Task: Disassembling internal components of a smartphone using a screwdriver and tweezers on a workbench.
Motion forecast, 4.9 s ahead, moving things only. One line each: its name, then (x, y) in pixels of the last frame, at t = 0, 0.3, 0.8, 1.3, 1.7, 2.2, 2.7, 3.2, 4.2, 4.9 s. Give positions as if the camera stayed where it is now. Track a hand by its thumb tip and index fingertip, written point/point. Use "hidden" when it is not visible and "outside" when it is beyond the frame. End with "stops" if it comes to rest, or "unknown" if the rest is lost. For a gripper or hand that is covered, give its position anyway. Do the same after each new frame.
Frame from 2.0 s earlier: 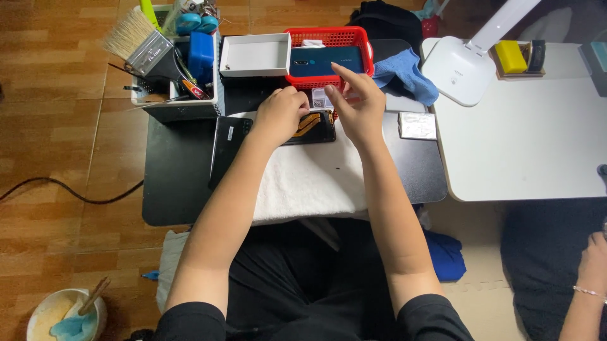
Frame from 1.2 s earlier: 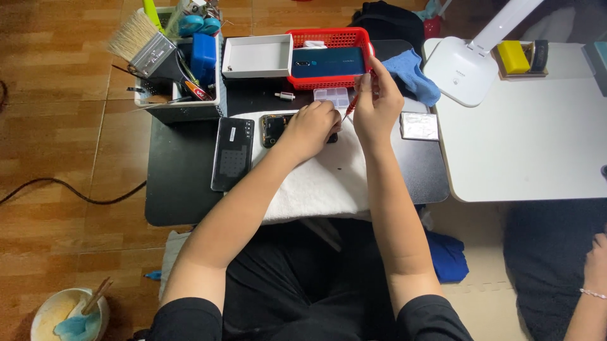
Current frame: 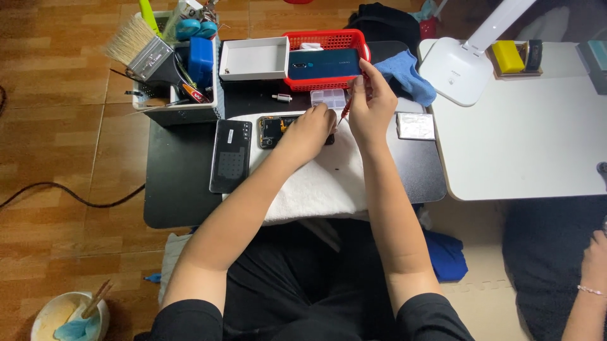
red precision screwdriver: (350, 102) (351, 102) (350, 102) (350, 102) (349, 103) (340, 108) (329, 113) (328, 115) (325, 130) (330, 128)
left hand: (328, 126)/(326, 129) (329, 126)/(325, 128) (321, 126)/(326, 127) (330, 128)/(327, 130) (320, 102)/(315, 103) (309, 116)/(302, 117) (305, 113)/(302, 114) stops
right hand: (360, 77)/(359, 61) (362, 76)/(360, 60) (362, 77)/(361, 61) (362, 76)/(359, 62) (360, 77)/(358, 62) (345, 83)/(345, 67) (330, 93)/(325, 78) (327, 94)/(322, 86) (324, 119)/(315, 107) (333, 118)/(330, 105)

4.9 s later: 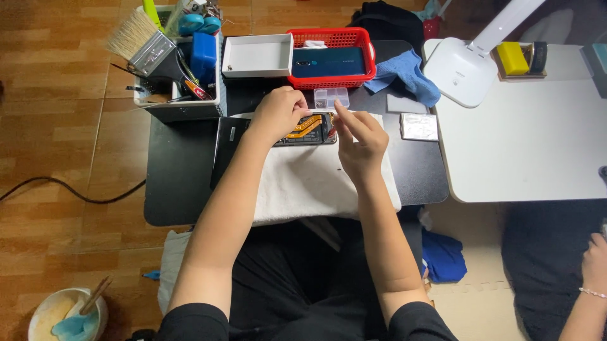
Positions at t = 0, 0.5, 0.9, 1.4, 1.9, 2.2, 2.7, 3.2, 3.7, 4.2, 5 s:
red precision screwdriver: (334, 128) (338, 124) (340, 121) (341, 120) (341, 118) (344, 119) (342, 116) (342, 117) (342, 119) (342, 120) (354, 118)
left hand: (307, 111)/(305, 111) (307, 112)/(304, 111) (307, 112)/(304, 111) (307, 113)/(304, 112) (307, 113)/(304, 112) (307, 113)/(304, 112) (307, 113)/(304, 112) (308, 112)/(305, 112) (308, 113)/(304, 113) (307, 113)/(304, 113) (329, 145)/(325, 135)
right hand: (337, 117)/(335, 104) (342, 116)/(341, 95) (347, 115)/(345, 92) (344, 117)/(345, 92) (335, 116)/(339, 93) (349, 113)/(353, 88) (338, 115)/(345, 90) (334, 117)/(347, 92) (336, 116)/(342, 96) (345, 114)/(351, 91) (360, 110)/(373, 89)

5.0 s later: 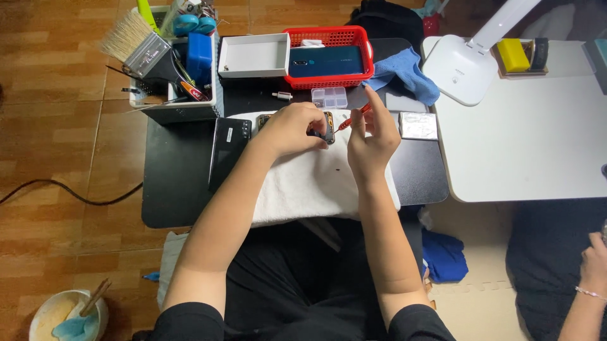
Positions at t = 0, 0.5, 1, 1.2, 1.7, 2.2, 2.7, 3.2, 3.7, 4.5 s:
left hand: (327, 145)/(323, 135) (323, 134)/(320, 140) (324, 141)/(321, 143) (324, 139)/(320, 142) (326, 120)/(318, 121) (327, 127)/(323, 126) (327, 120)/(317, 119) (319, 99)/(318, 100) (314, 105)/(314, 105) (313, 107)/(313, 106)
right hand: (358, 109)/(371, 88) (351, 110)/(359, 90) (349, 111)/(357, 90) (344, 112)/(348, 92) (342, 110)/(345, 88) (344, 110)/(348, 87) (344, 112)/(348, 87) (339, 113)/(346, 93) (341, 113)/(346, 97) (341, 113)/(351, 93)

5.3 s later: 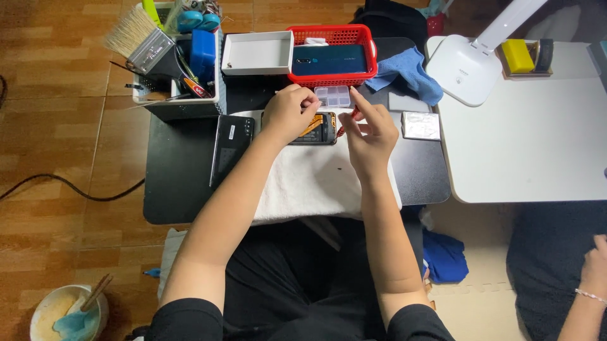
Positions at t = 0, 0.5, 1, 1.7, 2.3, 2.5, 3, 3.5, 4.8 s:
red precision screwdriver: (349, 119) (349, 119) (351, 118) (350, 118) (349, 117) (349, 117) (363, 115) (367, 114) (368, 115)
left hand: (316, 105)/(316, 104) (316, 107)/(316, 105) (316, 107)/(317, 106) (317, 108)/(317, 107) (317, 107)/(317, 106) (318, 107)/(318, 106) (334, 142)/(334, 134) (332, 138)/(331, 134) (317, 109)/(313, 109)
right hand: (345, 112)/(358, 88) (355, 109)/(364, 83) (358, 110)/(364, 82) (349, 111)/(357, 84) (349, 109)/(360, 81) (347, 112)/(359, 85) (374, 107)/(390, 84) stops

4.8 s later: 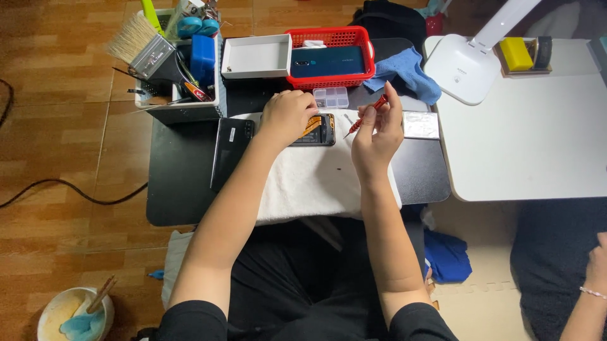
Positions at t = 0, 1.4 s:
left hand: (316, 109)/(312, 110) (321, 97)/(318, 101)

